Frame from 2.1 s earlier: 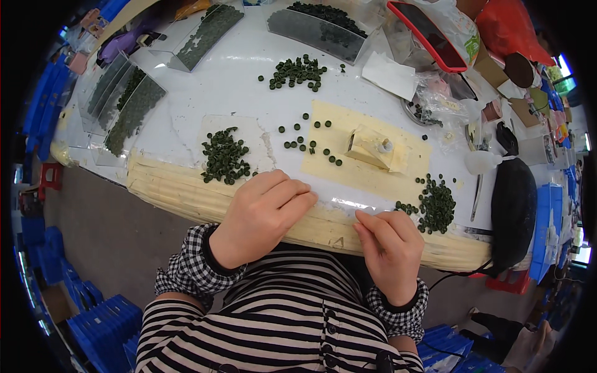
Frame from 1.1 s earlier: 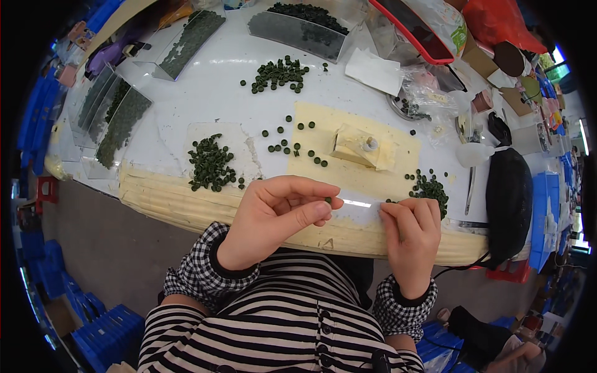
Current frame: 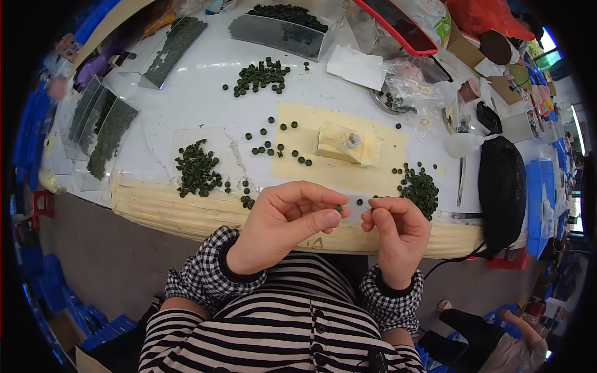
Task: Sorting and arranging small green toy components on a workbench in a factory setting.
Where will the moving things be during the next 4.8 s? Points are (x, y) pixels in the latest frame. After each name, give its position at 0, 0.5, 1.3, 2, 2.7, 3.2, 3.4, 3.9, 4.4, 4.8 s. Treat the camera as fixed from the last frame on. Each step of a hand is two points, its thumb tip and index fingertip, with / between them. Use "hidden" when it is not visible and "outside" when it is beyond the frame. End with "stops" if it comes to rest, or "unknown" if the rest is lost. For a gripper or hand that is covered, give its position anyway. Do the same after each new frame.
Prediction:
small green wheel insert: (372, 210) (361, 206) (352, 207) (345, 203) (345, 207) stops
right hand: (370, 215)/(372, 201) (357, 219)/(358, 197) (348, 216)/(354, 203) (342, 213)/(349, 202) (342, 217)/(348, 203) (341, 228)/(342, 211) stops

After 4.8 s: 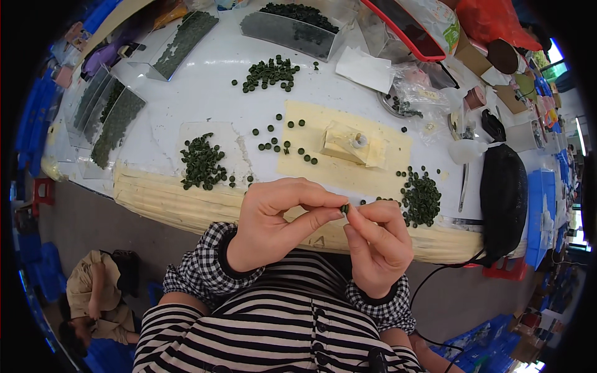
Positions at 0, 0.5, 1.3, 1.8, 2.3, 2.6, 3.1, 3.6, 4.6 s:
small green toy wheel: (344, 209) (342, 210) (343, 207) (341, 204) (338, 203) (324, 181) stops
small green wheel insert: (346, 209) (345, 210) (344, 207) (343, 204) (341, 203) (325, 181) (324, 181) stops
needle glue applicator: (359, 138) (359, 138) (359, 138) (359, 138) (359, 138) (359, 138) (378, 168) (357, 167) (360, 138)
left hand: (332, 214)/(341, 199) (330, 216)/(337, 203) (330, 214)/(337, 200) (328, 211)/(336, 197) (325, 208)/(333, 193) (305, 183)/(324, 172) (304, 181)/(326, 172) (307, 184)/(326, 174) (314, 195)/(321, 175)
right hand: (341, 226)/(347, 208) (340, 228)/(344, 210) (342, 226)/(345, 207) (341, 222)/(344, 202) (346, 218)/(349, 196) (374, 156)/(379, 137) (386, 167)/(395, 158) (368, 169)/(369, 159) (373, 153)/(379, 139)

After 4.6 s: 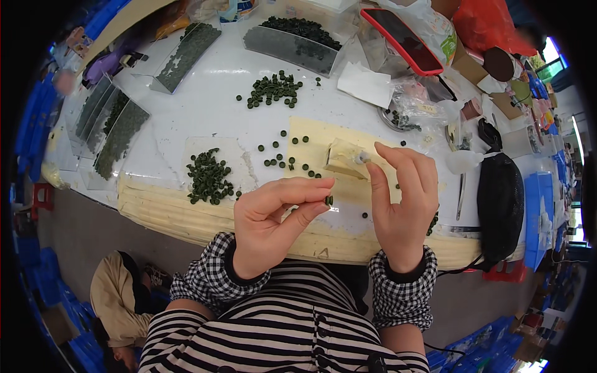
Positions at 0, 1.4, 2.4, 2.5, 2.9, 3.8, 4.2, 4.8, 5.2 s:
small green toy wheel: (328, 200) (333, 206) (335, 213) (335, 213) (337, 215) (339, 214) (338, 214) (328, 209) (319, 193)
small green wheel insert: (331, 200) (335, 206) (337, 213) (337, 212) (339, 215) (341, 214) (340, 214) (329, 209) (319, 193)
left hand: (319, 210)/(326, 192) (321, 214)/(330, 198) (324, 217)/(333, 206) (325, 217)/(333, 204) (328, 218)/(336, 200) (331, 220)/(336, 205) (330, 219)/(336, 205) (321, 215)/(324, 203) (297, 205)/(297, 193)
right hand: (374, 169)/(380, 156) (335, 227)/(337, 205) (338, 232)/(336, 212) (338, 232)/(337, 212) (341, 230)/(343, 209) (342, 223)/(343, 203) (342, 224)/(342, 202) (376, 212)/(381, 192) (368, 222)/(371, 214)

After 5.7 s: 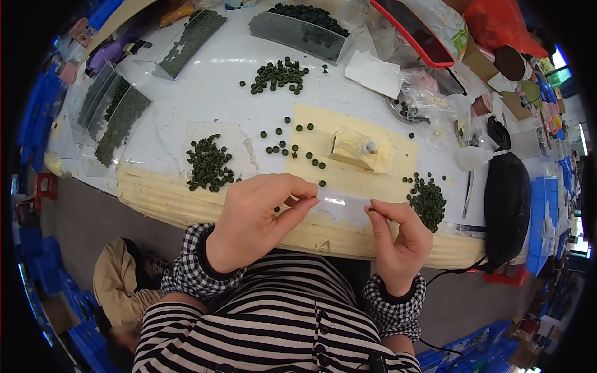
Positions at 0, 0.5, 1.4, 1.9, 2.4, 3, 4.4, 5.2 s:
small green wheel insert: (370, 209) (375, 206) (359, 207) (357, 205) (351, 206) (348, 212) (351, 215) (352, 209)
left hand: (309, 205)/(312, 199) (339, 212)/(352, 194) (339, 220)/(351, 202) (339, 218)/(348, 201) (336, 214)/(343, 198) (333, 218)/(343, 204) (334, 221)/(345, 207) (336, 216)/(346, 204)
right hand: (372, 214)/(376, 204) (373, 214)/(372, 203) (356, 212)/(364, 204) (355, 214)/(362, 204) (352, 220)/(356, 203) (351, 226)/(350, 211) (354, 221)/(358, 206) (355, 218)/(363, 202)

